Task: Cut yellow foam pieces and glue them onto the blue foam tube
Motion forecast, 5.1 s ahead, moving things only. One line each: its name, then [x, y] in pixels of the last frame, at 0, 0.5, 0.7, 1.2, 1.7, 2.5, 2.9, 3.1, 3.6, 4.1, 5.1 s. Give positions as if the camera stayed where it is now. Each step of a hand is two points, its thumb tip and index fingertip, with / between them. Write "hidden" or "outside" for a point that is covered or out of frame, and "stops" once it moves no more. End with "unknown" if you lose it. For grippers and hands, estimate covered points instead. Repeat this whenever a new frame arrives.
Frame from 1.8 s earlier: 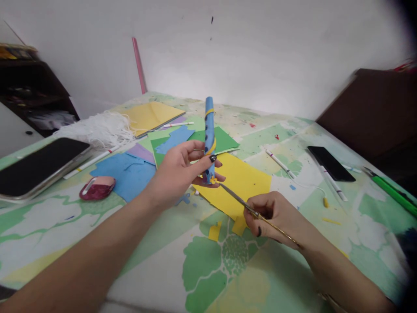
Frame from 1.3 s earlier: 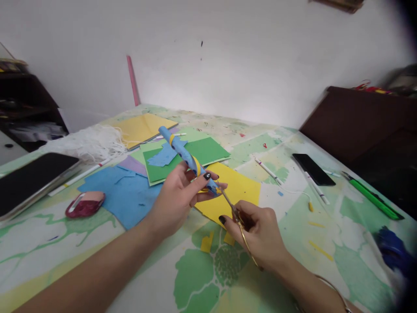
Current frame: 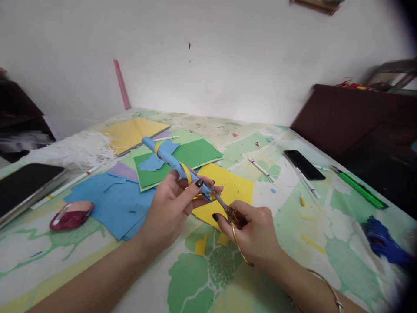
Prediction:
blue foam tube with yellow spiral: [178, 166] [177, 167] [178, 167] [180, 163] [181, 161] [184, 153] [185, 155] [186, 155] [186, 155] [186, 154] [195, 161]
left hand: [203, 180]/[196, 176] [204, 180]/[197, 177] [203, 180]/[196, 177] [203, 180]/[198, 175] [204, 179]/[199, 173] [198, 173]/[197, 168] [199, 172]/[199, 167] [198, 172]/[198, 167] [198, 173]/[198, 167] [199, 174]/[199, 168] [201, 177]/[200, 171]
right hand: [219, 216]/[234, 227] [218, 216]/[233, 225] [218, 216]/[234, 227] [218, 216]/[236, 227] [218, 216]/[236, 227] [218, 223]/[242, 228] [218, 225]/[242, 228] [218, 225]/[242, 228] [218, 224]/[243, 229] [218, 223]/[243, 230] [219, 229]/[241, 231]

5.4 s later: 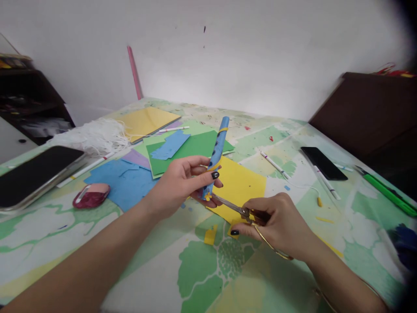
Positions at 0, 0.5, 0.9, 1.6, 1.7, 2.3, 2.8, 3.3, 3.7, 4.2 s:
blue foam tube with yellow spiral: [217, 154] [219, 157] [220, 158] [222, 159] [222, 159] [222, 161] [225, 205] [223, 184] [222, 178] [207, 191]
gold-handled scissors: [247, 214] [247, 215] [248, 216] [247, 217] [247, 218] [255, 206] [267, 185] [255, 189] [246, 194] [252, 203]
left hand: [219, 173]/[216, 165] [220, 177]/[219, 168] [222, 179]/[222, 172] [223, 180]/[224, 174] [224, 180]/[224, 174] [222, 181]/[223, 176] [223, 206]/[227, 215] [203, 152]/[217, 172] [220, 170]/[218, 172] [216, 161]/[215, 166]
right hand: [232, 228]/[262, 230] [233, 234]/[264, 229] [235, 235]/[264, 230] [234, 238]/[265, 230] [234, 236]/[265, 230] [237, 218]/[257, 220] [249, 193]/[251, 183] [244, 197]/[245, 188] [237, 201]/[239, 196] [236, 209]/[241, 206]

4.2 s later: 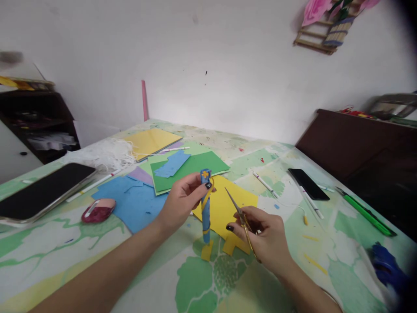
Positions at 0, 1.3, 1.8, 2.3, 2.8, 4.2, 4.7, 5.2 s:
blue foam tube with yellow spiral: [206, 207] [209, 215] [209, 215] [209, 217] [209, 216] [202, 214] [199, 212] [198, 213]
gold-handled scissors: [242, 218] [243, 221] [242, 221] [243, 222] [243, 223] [248, 224] stops
left hand: [213, 182]/[213, 186] [216, 203]/[217, 206] [217, 203]/[216, 208] [216, 205]/[216, 209] [216, 205]/[215, 210] [215, 200]/[204, 211] stops
right hand: [229, 224]/[234, 221] [227, 232]/[237, 232] [225, 230]/[236, 232] [225, 229]/[236, 235] [226, 230]/[237, 235] [234, 238]/[243, 239] [236, 234]/[239, 239] [236, 233]/[238, 239]

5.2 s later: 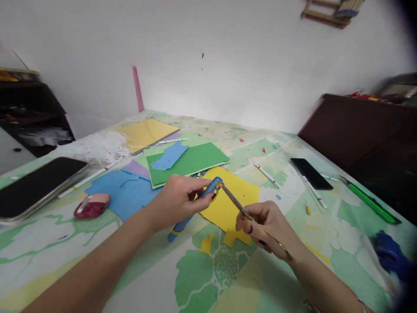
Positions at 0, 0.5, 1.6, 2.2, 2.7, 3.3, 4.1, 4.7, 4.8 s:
blue foam tube with yellow spiral: [196, 206] [194, 206] [193, 206] [192, 204] [189, 206] [189, 209] [208, 213] [219, 193] [220, 190]
gold-handled scissors: [250, 217] [248, 217] [248, 217] [247, 218] [246, 219] [249, 215] [248, 206] [245, 206] [252, 206]
left hand: [211, 194]/[200, 202] [211, 194]/[201, 202] [209, 193]/[203, 201] [209, 193]/[207, 198] [207, 196]/[200, 202] [208, 196]/[207, 200] [215, 191]/[213, 194] [212, 177]/[204, 164] [213, 178]/[208, 165]
right hand: [237, 227]/[239, 232] [235, 227]/[240, 233] [234, 225]/[238, 234] [234, 224]/[238, 235] [230, 229]/[244, 236] [232, 216]/[243, 231] [236, 209]/[240, 212] [234, 218]/[244, 221] [237, 214]/[250, 219]

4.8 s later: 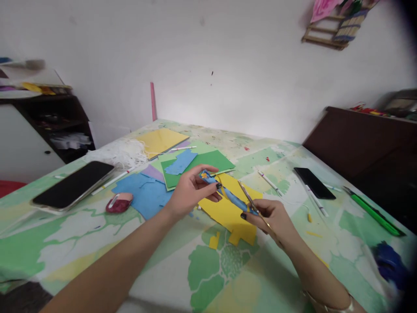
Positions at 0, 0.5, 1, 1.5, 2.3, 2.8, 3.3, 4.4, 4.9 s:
blue foam tube with yellow spiral: [227, 194] [235, 188] [233, 197] [220, 205] [226, 212] [223, 255] [219, 298] outside outside
gold-handled scissors: [255, 209] [274, 198] [259, 202] [238, 215] [236, 230] [231, 306] outside outside outside
left hand: [222, 183]/[218, 172] [222, 187]/[214, 179] [229, 198]/[221, 189] [220, 205]/[213, 196] [221, 215]/[216, 199] [209, 273]/[206, 246] [206, 300]/[203, 282] outside/[204, 301] outside/[205, 310]
right hand: [241, 215]/[253, 220] [260, 199]/[267, 195] [249, 204]/[258, 202] [232, 228]/[238, 215] [231, 242]/[229, 220] outside/[219, 282] outside/[230, 310] outside outside

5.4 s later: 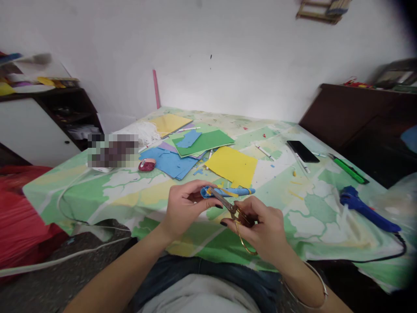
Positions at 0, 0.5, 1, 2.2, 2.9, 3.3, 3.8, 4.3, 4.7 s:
blue foam tube with yellow spiral: [227, 191] [228, 191] [227, 192] [224, 195] [221, 198] [218, 199] [216, 200] stops
left hand: [224, 202]/[218, 189] [223, 202]/[220, 189] [223, 202]/[219, 189] [221, 202]/[217, 190] [218, 201]/[216, 193] [217, 203]/[214, 195] stops

